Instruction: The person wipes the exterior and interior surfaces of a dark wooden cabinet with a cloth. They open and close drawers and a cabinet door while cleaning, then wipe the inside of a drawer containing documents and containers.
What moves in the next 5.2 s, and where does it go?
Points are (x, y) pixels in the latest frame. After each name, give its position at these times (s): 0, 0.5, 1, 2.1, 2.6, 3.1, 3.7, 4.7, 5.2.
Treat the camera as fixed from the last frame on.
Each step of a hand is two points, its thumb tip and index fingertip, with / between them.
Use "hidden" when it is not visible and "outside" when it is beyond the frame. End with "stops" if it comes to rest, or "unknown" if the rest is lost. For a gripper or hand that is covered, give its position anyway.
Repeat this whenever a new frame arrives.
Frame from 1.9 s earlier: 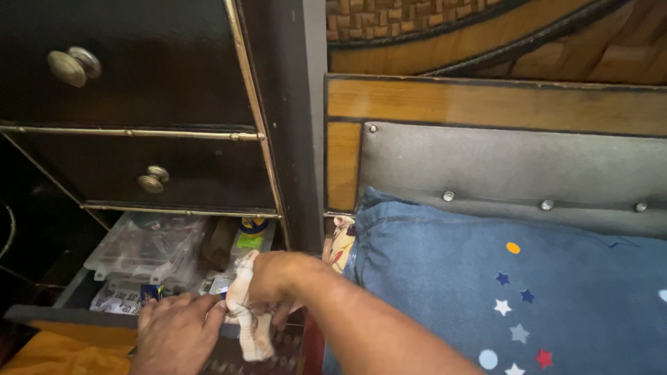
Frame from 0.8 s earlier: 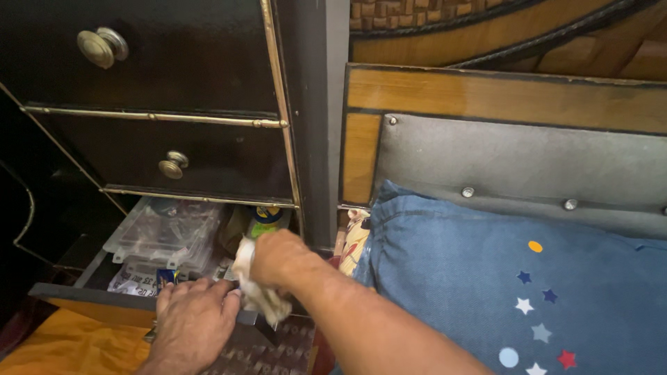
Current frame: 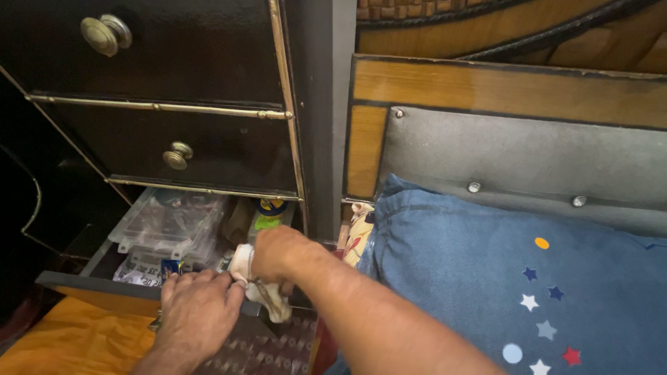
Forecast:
white and peach checked cloth: (256, 283) (259, 282) (219, 244) (199, 296) (163, 280) (159, 285) (152, 278) (110, 266) (98, 263)
left hand: (238, 284)/(227, 284) (240, 282)/(232, 276) (200, 239)/(220, 238) (200, 323)/(202, 276) (174, 297)/(158, 274) (163, 308)/(152, 279) (150, 304)/(136, 267) (101, 282)/(84, 267) (103, 286)/(84, 264)
right hand: (264, 273)/(272, 275) (273, 275)/(278, 274) (224, 234)/(226, 242) (238, 320)/(239, 297) (237, 323)/(240, 298) (234, 323)/(236, 297) (239, 325)/(241, 301) (237, 321)/(242, 301) (245, 320)/(245, 302)

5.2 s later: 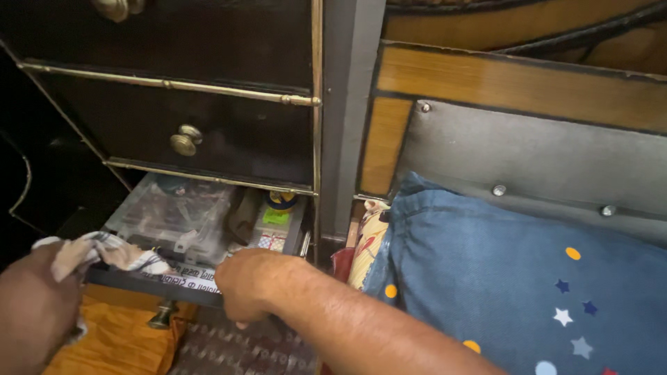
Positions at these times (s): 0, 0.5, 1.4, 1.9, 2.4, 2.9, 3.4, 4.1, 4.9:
white and peach checked cloth: (89, 255) (203, 304) (227, 328) (243, 289) (223, 199) (229, 163) (156, 231) (70, 243) (153, 132)
dark wooden drawer with brass knob: (185, 252) (172, 264) (180, 250) (185, 217) (176, 208) stops
left hand: (94, 280)/(73, 256) (205, 331)/(200, 276) (198, 319)/(172, 286) (202, 247)/(192, 226) (215, 200)/(225, 184) (223, 166)/(213, 135) (158, 265)/(105, 196) (59, 251)/(55, 222) (184, 173)/(172, 142)
right hand: (245, 324)/(246, 304) (241, 331)/(239, 305) (239, 338)/(229, 300) (262, 294)/(253, 263) (237, 223)/(239, 168) (243, 182)/(243, 145) (213, 252)/(169, 185) (146, 267)/(92, 197) (231, 190)/(203, 127)

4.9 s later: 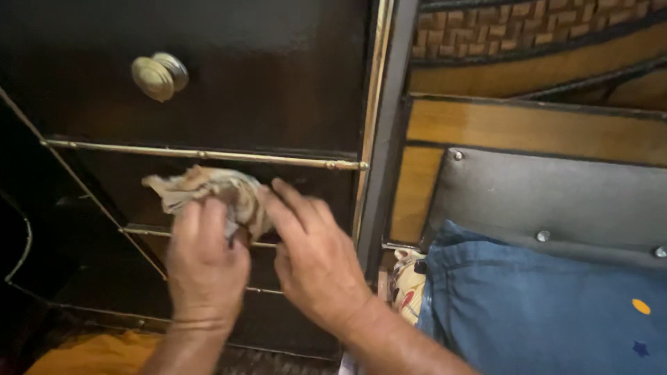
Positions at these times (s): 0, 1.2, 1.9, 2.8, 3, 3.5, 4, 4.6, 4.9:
white and peach checked cloth: (217, 196) (235, 222) (235, 200) (254, 208) (214, 204) (244, 192) (211, 156) (224, 227) (213, 248)
left hand: (239, 232)/(230, 203) (257, 272)/(245, 220) (239, 257)/(244, 214) (212, 281)/(227, 244) (219, 296)/(236, 256) (248, 250)/(249, 242) (231, 229)/(237, 210) (218, 216)/(214, 205) (208, 234)/(196, 234)
right hand: (292, 251)/(270, 191) (268, 223)/(258, 213) (260, 230)/(250, 193) (276, 232)/(282, 193) (241, 240)/(249, 199) (259, 226)/(264, 187) (235, 212)/(239, 184) (225, 235)/(215, 217) (220, 254)/(206, 240)

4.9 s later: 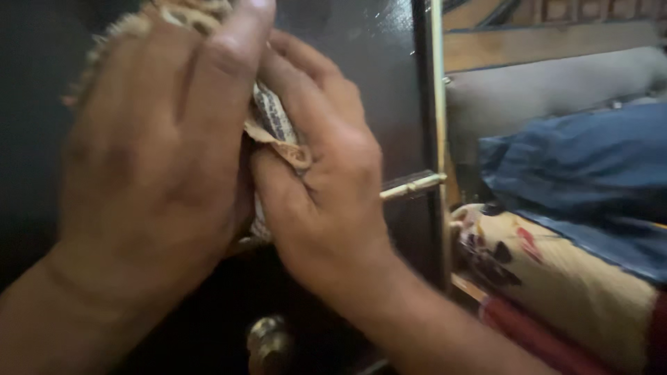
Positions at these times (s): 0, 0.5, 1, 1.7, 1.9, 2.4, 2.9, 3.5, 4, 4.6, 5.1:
white and peach checked cloth: (261, 120) (256, 150) hidden hidden outside (205, 167) (276, 56) (278, 18) (113, 91) (10, 176) (212, 156)
left hand: (232, 115)/(240, 41) (229, 219)/outside unknown
right hand: (271, 142)/(257, 63) (256, 169)/(225, 34) unknown

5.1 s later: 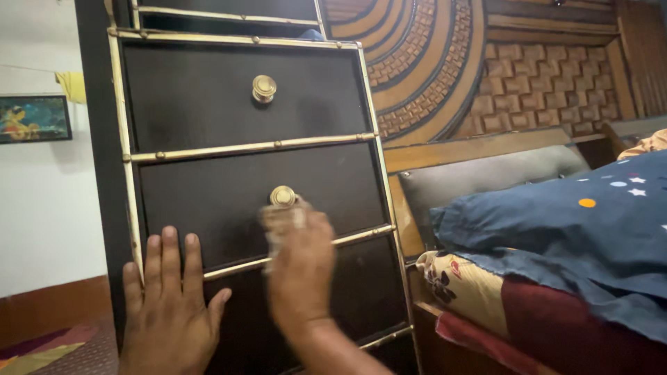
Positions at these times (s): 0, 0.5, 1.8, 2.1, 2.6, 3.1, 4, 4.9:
white and peach checked cloth: (281, 227) (298, 232) (322, 319) (331, 328) (357, 303) (379, 333) (447, 321) (280, 338)
dark wooden drawer with brass knob: (266, 312) (266, 312) (281, 315) (286, 314) (282, 345) outside outside (305, 327)
left hand: (226, 293)/(189, 240) (224, 299)/(189, 245) (298, 335)/(306, 300) (301, 324)/(308, 310) (325, 352)/(331, 331) outside outside/(357, 346) (270, 313)/(248, 297)
right hand: (286, 238)/(290, 210) (298, 244)/(291, 216) (327, 339)/(318, 309) (353, 346)/(332, 308) (384, 320)/(361, 274) (402, 359)/(380, 295) (449, 353)/(454, 282) (295, 329)/(295, 304)

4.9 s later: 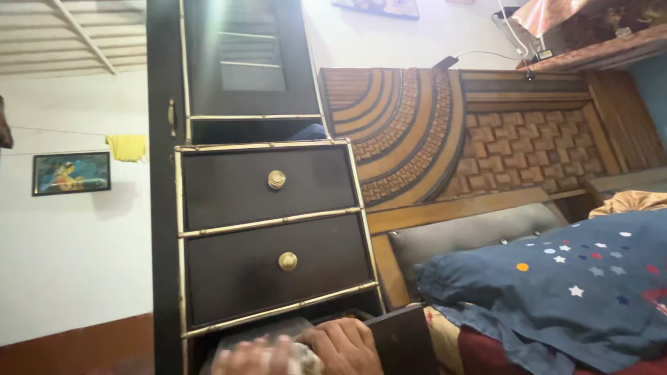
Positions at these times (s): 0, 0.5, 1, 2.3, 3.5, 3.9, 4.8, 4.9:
white and peach checked cloth: (297, 359) hidden hidden outside (351, 373) (382, 343) (327, 345) (320, 343)
dark wooden drawer with brass knob: (313, 349) (360, 293) (310, 312) outside outside outside (304, 347) (297, 345)
left hand: (291, 342)/(277, 329) (252, 239)/(227, 218) unknown
right hand: (307, 355)/(308, 337) (307, 325)/(309, 305) (322, 331)/(322, 307) outside outside/(352, 364) (397, 372)/(392, 331) outside/(325, 335) outside/(320, 333)

